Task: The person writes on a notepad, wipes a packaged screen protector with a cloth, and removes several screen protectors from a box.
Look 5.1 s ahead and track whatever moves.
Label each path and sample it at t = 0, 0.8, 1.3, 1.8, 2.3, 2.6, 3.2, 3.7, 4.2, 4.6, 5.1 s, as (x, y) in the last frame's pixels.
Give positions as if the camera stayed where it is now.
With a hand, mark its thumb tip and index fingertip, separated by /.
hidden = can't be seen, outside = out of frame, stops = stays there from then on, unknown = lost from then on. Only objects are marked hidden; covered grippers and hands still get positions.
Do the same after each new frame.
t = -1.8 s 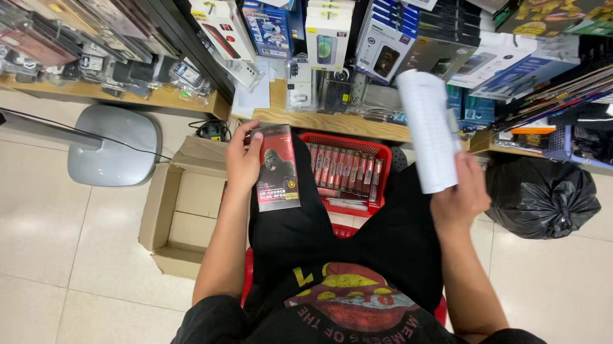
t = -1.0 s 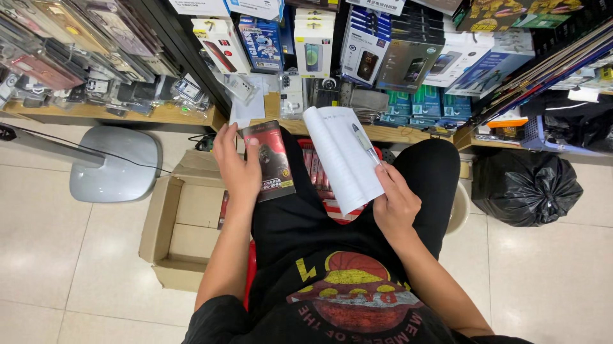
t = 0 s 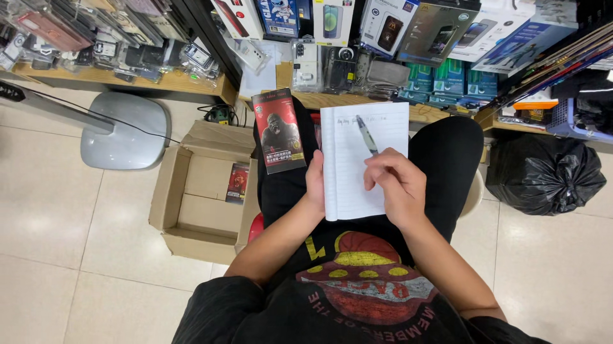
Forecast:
white lined notepad: (364, 161) (369, 182) (372, 193) (376, 204) stops
grey ballpoint pen: (369, 140) (382, 195) (391, 217) (399, 230) (401, 216) (399, 216) (398, 216) (401, 217) (403, 217) (405, 213) (410, 210)
left hand: (319, 144)/(360, 136) (313, 170)/(351, 182) (323, 173)/(365, 178) (367, 210)/(365, 191) (367, 205)/(366, 187) (366, 206)/(366, 189) stops
right hand: (376, 166)/(366, 166) (375, 216)/(388, 200) (362, 197)/(373, 193) (363, 201)/(368, 202) (366, 187)/(372, 195) (369, 185)/(371, 195) (369, 184)/(371, 196) (370, 183)/(374, 198) (370, 183)/(376, 198) (373, 180)/(376, 194) (376, 179)/(382, 194)

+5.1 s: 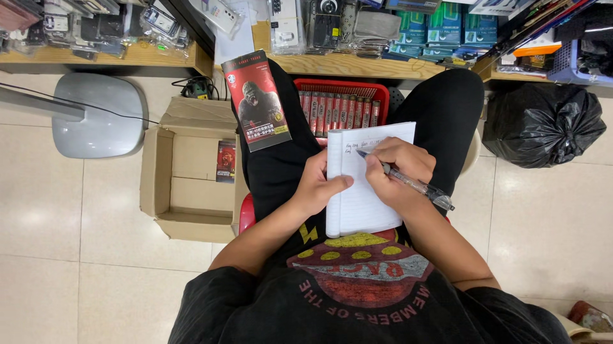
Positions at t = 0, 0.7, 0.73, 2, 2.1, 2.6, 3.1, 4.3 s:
grey ballpoint pen: (405, 180) (404, 182) (404, 182) (415, 183) (416, 183) (412, 183) (412, 183) (419, 184)
right hand: (367, 148)/(374, 165) (368, 148)/(372, 165) (368, 149)/(372, 166) (377, 150)/(384, 168) (379, 151)/(386, 168) (376, 151)/(384, 168) (378, 149)/(386, 168) (381, 149)/(389, 168)

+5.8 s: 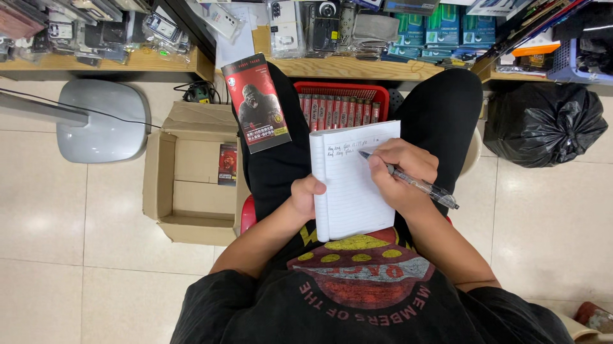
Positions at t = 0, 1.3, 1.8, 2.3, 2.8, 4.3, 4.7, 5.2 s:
grey ballpoint pen: (409, 180) (409, 181) (412, 183) (413, 182) (415, 182) (418, 182) (425, 181) (421, 178)
left hand: (325, 190)/(351, 168) (323, 189)/(350, 170) (323, 189)/(351, 168) (323, 190)/(350, 168) (319, 190)/(347, 164) (318, 188)/(347, 164) (315, 187)/(344, 164) (313, 185)/(344, 160)
right hand: (371, 150)/(375, 164) (372, 147)/(378, 167) (375, 149)/(383, 169) (381, 146)/(387, 166) (379, 149)/(385, 167) (384, 147)/(390, 165) (391, 146)/(396, 167) (384, 145)/(392, 165)

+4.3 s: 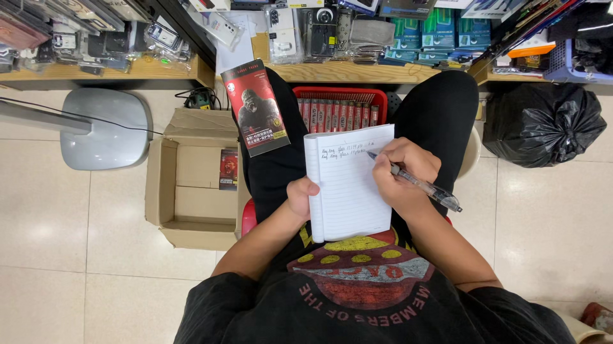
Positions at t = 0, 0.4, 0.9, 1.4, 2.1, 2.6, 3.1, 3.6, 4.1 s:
grey ballpoint pen: (415, 182) (421, 180) (417, 178) (422, 177) (425, 175) stops
right hand: (380, 148)/(387, 166) (387, 147)/(393, 168) (381, 146)/(389, 166) (386, 147)/(394, 168) (388, 146)/(397, 166) stops

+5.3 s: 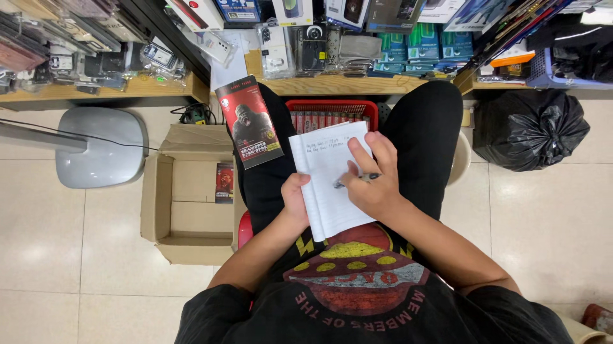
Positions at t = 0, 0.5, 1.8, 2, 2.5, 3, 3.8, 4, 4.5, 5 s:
white lined notepad: (335, 179) (324, 146) (416, 45) (409, 38) (382, 83) stops
grey ballpoint pen: (357, 179) (377, 168) (448, 66) (439, 53) (414, 50) (407, 51) (371, 72) stops
bundle of red gorilla-print screen protector packs: (249, 122) (249, 122) (249, 122) (249, 122) (249, 122) (249, 122) (234, 124) (232, 127) (178, 99) (169, 158)
left hand: (310, 171)/(332, 148) (302, 143)/(315, 115) (356, 142)/(357, 129) (355, 144)/(356, 134) (356, 148)/(358, 135) (358, 155)/(361, 143) (257, 123)/(217, 100) (250, 134)/(215, 101) (186, 117)/(149, 80) (181, 166)/(161, 148)
right hand: (349, 161)/(347, 176) (346, 157)/(351, 142) (426, 59)/(432, 55) (419, 47)/(429, 47) (424, 46)/(419, 37) (403, 45)/(405, 41) (387, 63)/(387, 59) (324, 63)/(324, 58) (237, 141)/(233, 138) (247, 147)/(243, 150)

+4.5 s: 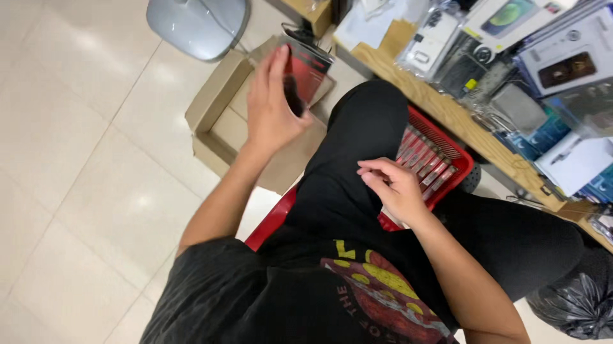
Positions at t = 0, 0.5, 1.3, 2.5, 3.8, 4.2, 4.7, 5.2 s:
bundle of red gorilla-print screen protector packs: (302, 76) (235, 103) (233, 134) (254, 133) stops
bundle of red screen protector packs with white labels: (440, 182) (440, 182) (440, 182) (440, 182) (492, 93) (508, 72) (526, 66) outside
left hand: (304, 109)/(282, 48) (250, 123)/(233, 92) (240, 146)/(213, 159) (256, 166)/(251, 168) (394, 184)/(372, 162) (434, 174)/(420, 153) (499, 133)/(497, 103) outside
right hand: (364, 175)/(358, 165) (382, 201)/(372, 198) (387, 240)/(377, 236) (385, 225)/(375, 223) (473, 107)/(488, 107) (490, 89)/(510, 89) (534, 67)/(540, 67) outside

